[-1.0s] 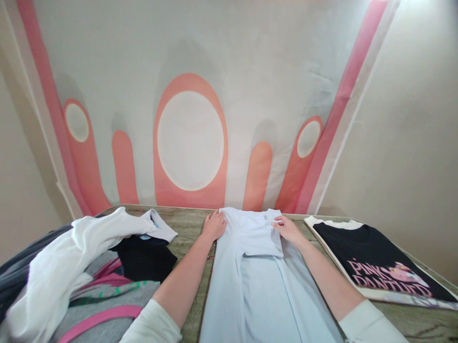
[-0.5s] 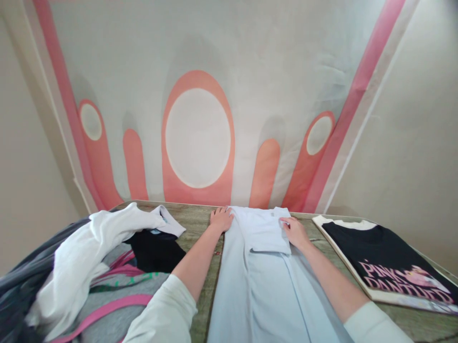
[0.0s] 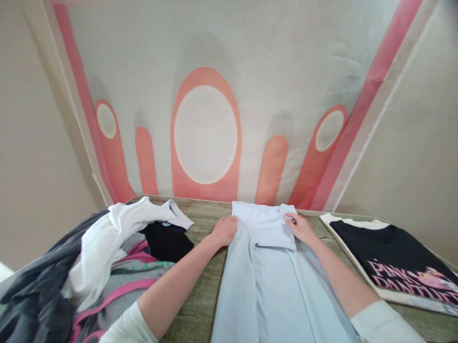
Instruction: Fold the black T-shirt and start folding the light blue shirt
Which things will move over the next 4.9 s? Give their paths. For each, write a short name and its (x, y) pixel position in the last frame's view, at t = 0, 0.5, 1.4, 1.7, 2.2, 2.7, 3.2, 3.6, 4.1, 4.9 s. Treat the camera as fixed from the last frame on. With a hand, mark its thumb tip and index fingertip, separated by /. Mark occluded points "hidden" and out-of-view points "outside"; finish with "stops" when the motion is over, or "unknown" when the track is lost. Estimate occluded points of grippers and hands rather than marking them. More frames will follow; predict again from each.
light blue shirt: (270, 273) (272, 276) (273, 279) (271, 282) (271, 285) (274, 289) (272, 287) stops
left hand: (236, 227)/(239, 222) (237, 227)/(239, 221) (240, 237)/(241, 227) (240, 237)/(241, 226) (241, 241)/(244, 231) (248, 254)/(248, 239) (246, 242)/(245, 229) (246, 256)/(247, 242) unknown
right hand: (286, 220)/(284, 216) (287, 223)/(285, 219) (285, 230)/(286, 226) (254, 256)/(254, 253) (256, 268)/(253, 262) (255, 286)/(253, 277) (259, 288)/(256, 283) (265, 274)/(262, 274) (258, 310)/(254, 316) (252, 330)/(258, 335)

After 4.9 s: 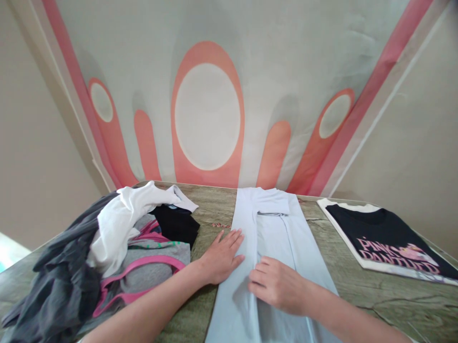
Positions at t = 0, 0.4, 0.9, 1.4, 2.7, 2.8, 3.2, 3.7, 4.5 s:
light blue shirt: (270, 259) (272, 257) (274, 250) (268, 249) (263, 239) stops
right hand: (255, 289)/(260, 293) (251, 324)/(262, 325) (271, 275)/(265, 270) (283, 239)/(285, 240) (292, 194)/(290, 194) (291, 194)/(290, 193) (294, 191)/(294, 189) stops

